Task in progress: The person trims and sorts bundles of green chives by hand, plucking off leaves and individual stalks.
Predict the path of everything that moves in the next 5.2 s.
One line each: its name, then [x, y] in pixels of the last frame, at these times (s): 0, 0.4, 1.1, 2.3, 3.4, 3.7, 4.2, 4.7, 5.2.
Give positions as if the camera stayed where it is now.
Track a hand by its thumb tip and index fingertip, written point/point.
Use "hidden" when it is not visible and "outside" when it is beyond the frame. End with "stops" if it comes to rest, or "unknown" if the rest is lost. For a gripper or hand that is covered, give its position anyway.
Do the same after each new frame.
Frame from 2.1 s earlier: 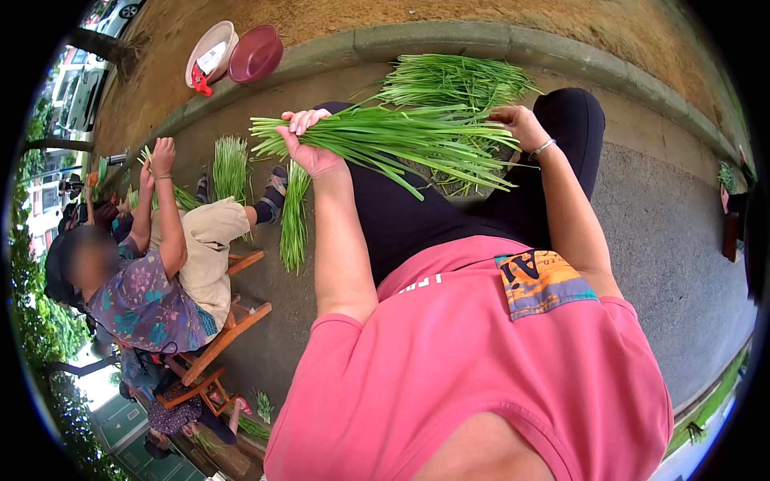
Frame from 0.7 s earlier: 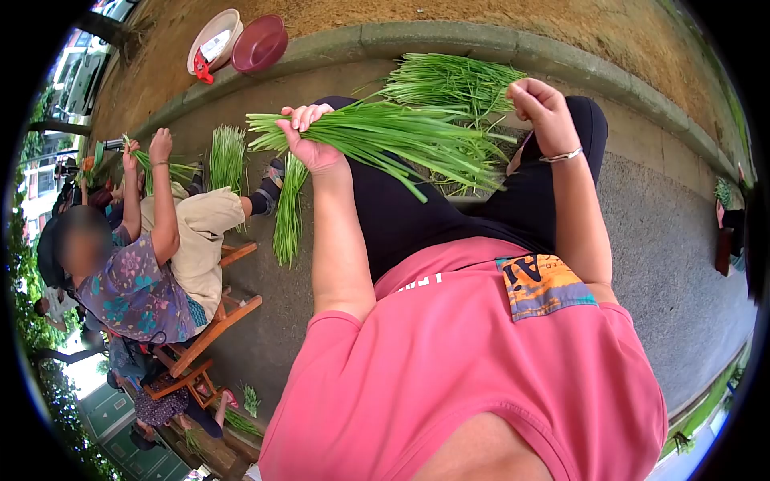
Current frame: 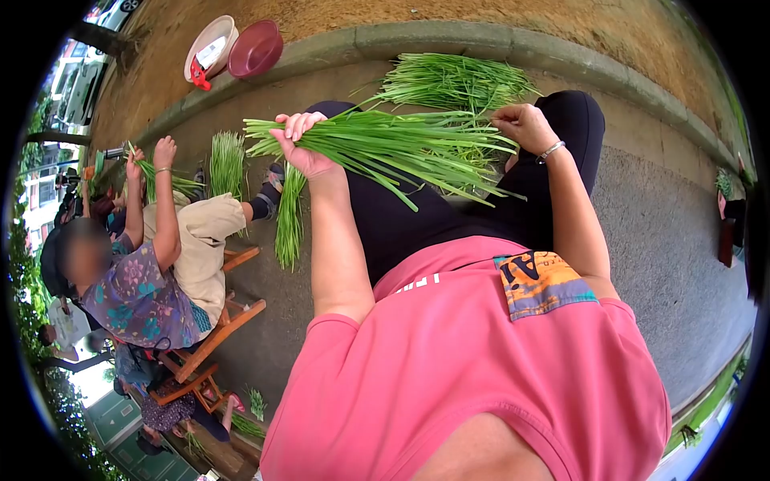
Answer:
bunch of green chives: [373, 141] [375, 141] [373, 140] [374, 139] [376, 122] [377, 119] [374, 115] [376, 114] [379, 121]
right hand: [497, 123]/[496, 118] [511, 105]/[508, 103] [499, 138]/[493, 128] [522, 77]/[514, 78] [509, 117]/[504, 120] [503, 126]/[491, 120] [488, 133]/[485, 135] [513, 92]/[510, 98] [490, 126]/[490, 125]

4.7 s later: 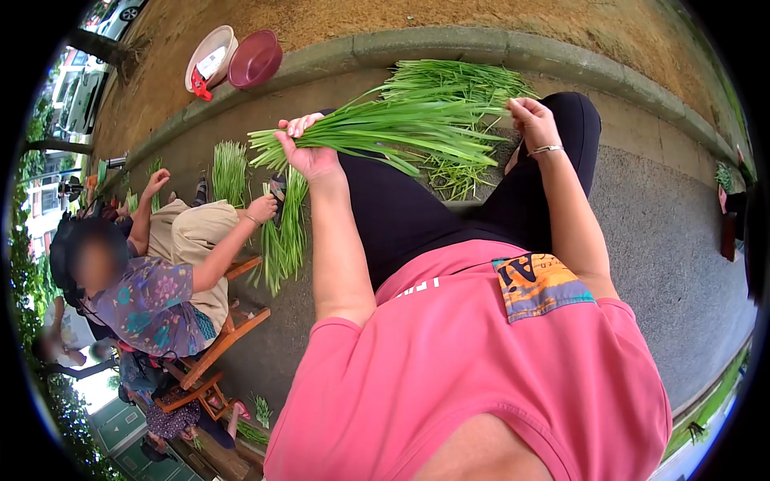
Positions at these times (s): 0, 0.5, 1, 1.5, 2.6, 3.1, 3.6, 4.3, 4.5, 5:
bunch of green chives: [375, 126] [379, 133] [378, 140] [376, 141] [371, 149] [376, 153] [384, 132] [393, 128] [391, 126] [385, 123]
left hand: [273, 131]/[282, 127] [273, 136]/[280, 130] [271, 142]/[278, 136] [270, 143]/[279, 134] [279, 143]/[290, 138] stops
right hand: [509, 100]/[506, 106] [487, 134]/[487, 134] [490, 159]/[484, 159] [518, 120]/[511, 125] [469, 122]/[467, 127] [505, 121]/[503, 122] [499, 139]/[499, 130] [558, 127]/[554, 119] [545, 157]/[534, 146] [518, 154]/[510, 154]

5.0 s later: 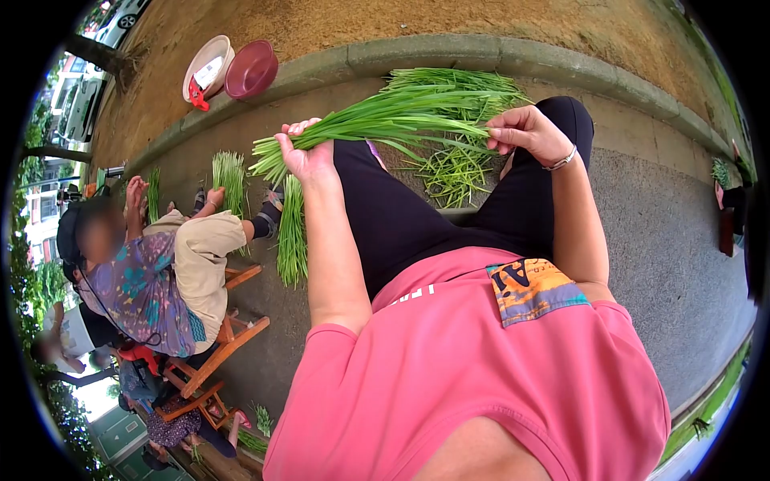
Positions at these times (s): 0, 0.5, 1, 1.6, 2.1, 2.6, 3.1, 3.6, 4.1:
right hand: [494, 134]/[488, 135] [477, 134]/[473, 138] [475, 129]/[471, 129] [482, 102]/[479, 103] [495, 123]/[490, 124] [481, 117]/[477, 130] [467, 120]/[470, 133] [486, 93]/[482, 99] [487, 126]/[486, 123]

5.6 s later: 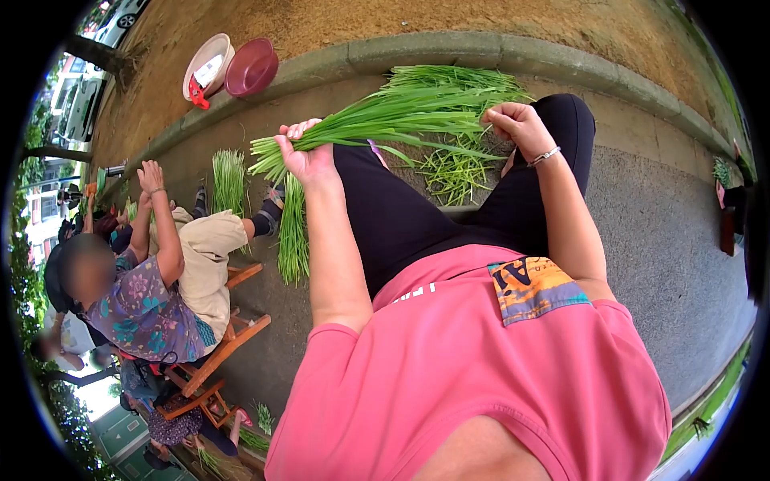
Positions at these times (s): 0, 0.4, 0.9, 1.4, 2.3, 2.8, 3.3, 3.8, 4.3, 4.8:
right hand: [489, 113]/[484, 118] [486, 146]/[478, 142] [466, 123]/[462, 138] [453, 122]/[460, 128] [489, 130]/[487, 128] [502, 108]/[502, 102] [484, 119]/[483, 112] [487, 115]/[489, 112] [483, 118]/[487, 107] [476, 122]/[480, 104]

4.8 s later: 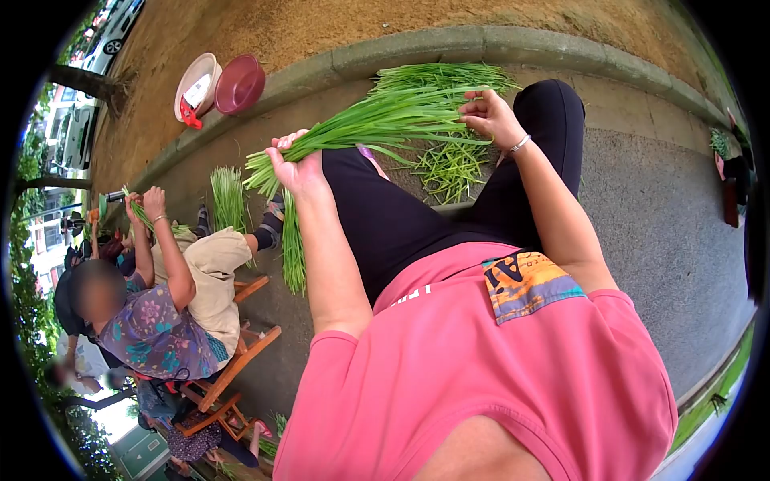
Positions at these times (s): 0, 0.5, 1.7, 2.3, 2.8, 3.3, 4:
right hand: [463, 117]/[465, 98] [469, 111]/[468, 108] [481, 102]/[477, 95] [459, 109]/[466, 106] [469, 115]/[466, 113] [465, 98]/[467, 98] [471, 112]/[471, 108]

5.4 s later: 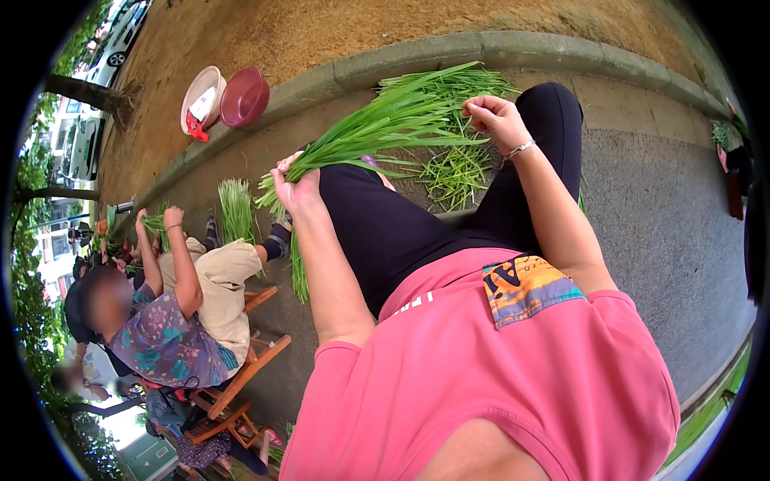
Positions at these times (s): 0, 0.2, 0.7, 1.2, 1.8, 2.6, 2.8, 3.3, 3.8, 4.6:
bunch of green chives: [363, 130] [363, 131] [358, 138] [358, 145] [360, 145] [362, 144] [361, 143] [359, 132] stops
right hand: [469, 105]/[465, 107] [473, 95]/[462, 98] [461, 101]/[449, 109] [456, 114]/[451, 124] [476, 101]/[478, 115] [454, 131]/[451, 130] [452, 130]/[452, 131] [466, 119]/[468, 121] [463, 130]/[465, 133] [442, 158]/[436, 147]

